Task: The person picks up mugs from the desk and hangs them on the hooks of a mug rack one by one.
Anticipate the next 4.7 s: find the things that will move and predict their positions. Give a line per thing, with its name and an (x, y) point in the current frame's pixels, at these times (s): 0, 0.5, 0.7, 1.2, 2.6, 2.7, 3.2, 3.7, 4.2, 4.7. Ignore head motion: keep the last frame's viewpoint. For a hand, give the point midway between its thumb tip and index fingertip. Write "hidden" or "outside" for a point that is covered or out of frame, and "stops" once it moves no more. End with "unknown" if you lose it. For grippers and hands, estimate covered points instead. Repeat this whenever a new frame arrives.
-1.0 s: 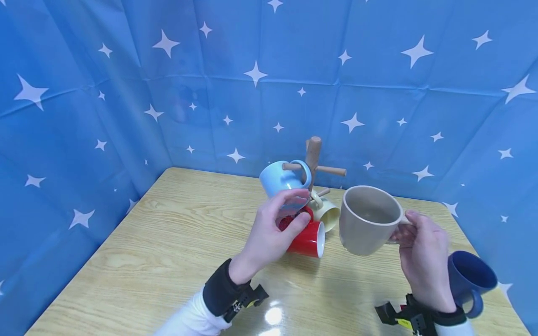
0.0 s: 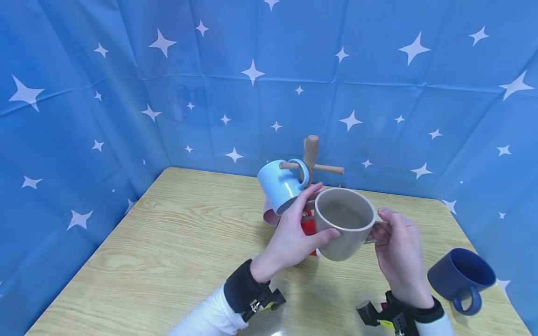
large gray-beige mug: (345, 223) (337, 227) (335, 229) (332, 231) (318, 222) (315, 219) (310, 215) (311, 215) (318, 216) (327, 216)
left hand: (328, 203) (333, 208) (334, 215) (331, 219) (312, 202) (308, 199) (299, 193) (300, 194) (306, 196) (310, 198)
right hand: (377, 214) (367, 215) (364, 216) (360, 219) (353, 209) (348, 209) (323, 222) (314, 231) (321, 231) (339, 224)

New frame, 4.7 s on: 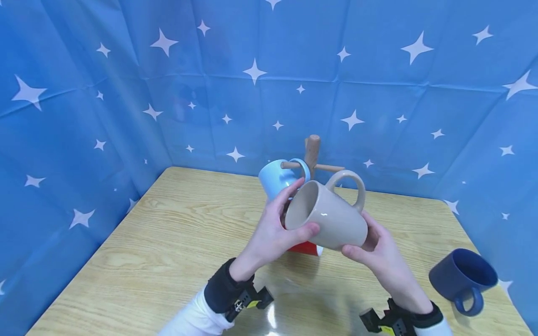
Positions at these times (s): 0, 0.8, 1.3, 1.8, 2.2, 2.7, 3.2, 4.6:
large gray-beige mug: (328, 216) (356, 214) (369, 221) (371, 222) (372, 220) (372, 216) (367, 212) (345, 197)
left hand: (311, 197) (337, 213) (343, 218) (308, 173) (307, 146) (316, 141) stops

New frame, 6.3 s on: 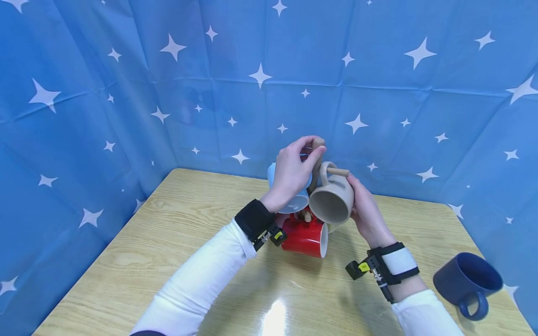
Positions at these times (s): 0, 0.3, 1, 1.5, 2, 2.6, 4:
left hand: (321, 145) (322, 145) (306, 146) (292, 158) (294, 167) stops
right hand: (343, 172) (343, 172) (359, 166) (348, 169) (337, 171) stops

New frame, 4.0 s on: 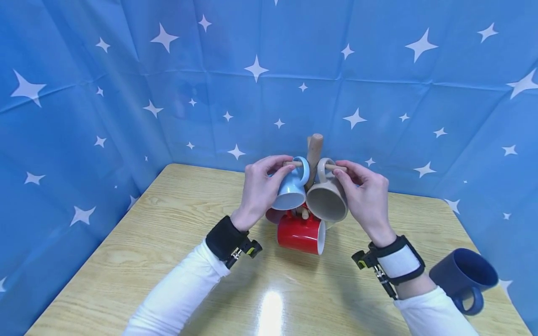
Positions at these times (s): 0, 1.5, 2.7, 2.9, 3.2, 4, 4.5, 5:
large gray-beige mug: (327, 196) (319, 204) (310, 204) (322, 209) stops
wooden mug rack: (312, 175) (323, 166) (320, 164) stops
left hand: (293, 163) (299, 151) (297, 144) (288, 140) (288, 149) (321, 180) stops
right hand: (333, 168) (327, 177) (308, 181) (325, 177) (349, 160) (338, 151) stops

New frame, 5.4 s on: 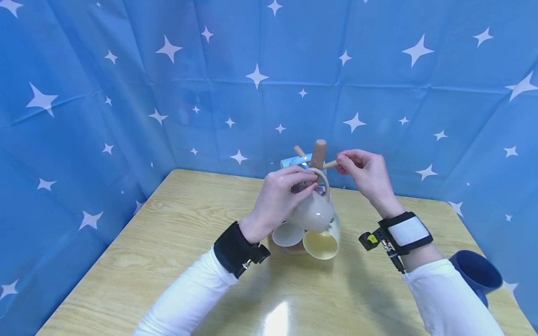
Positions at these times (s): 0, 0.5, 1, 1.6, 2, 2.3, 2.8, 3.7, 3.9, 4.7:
large gray-beige mug: (314, 211) (308, 211) (298, 203) (292, 196) (289, 190) (289, 186) (288, 182) (288, 177) stops
wooden mug rack: (317, 168) (319, 181) (318, 179) (316, 186) (314, 186) stops
left hand: (315, 183) (310, 182) (301, 177) (294, 167) (291, 160) (291, 157) (293, 152) (288, 151) (279, 161) (264, 198)
right hand: (335, 158) (341, 163) (343, 171) (338, 178) (332, 181) (327, 182) (318, 183) (321, 186) (343, 193) (445, 240)

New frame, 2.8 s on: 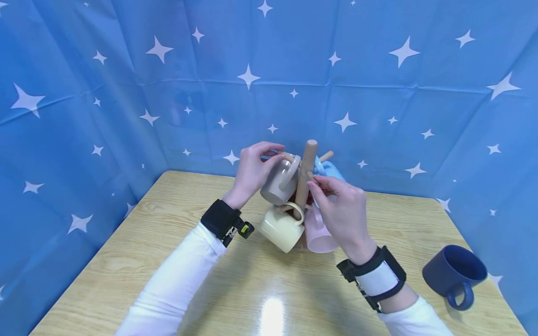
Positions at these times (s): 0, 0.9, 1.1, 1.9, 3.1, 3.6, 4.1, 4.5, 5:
dark navy blue mug: (455, 273) (455, 273) (455, 273) (455, 273) (441, 266) (419, 258) (399, 243) (391, 233) (386, 231)
left hand: (284, 152) (280, 151) (271, 161) (256, 198) (263, 204) (265, 202) (273, 198) (276, 197) (278, 198)
right hand: (309, 182) (312, 184) (334, 191) (432, 235) (447, 272) (429, 267) (403, 254) (386, 247) (384, 241)

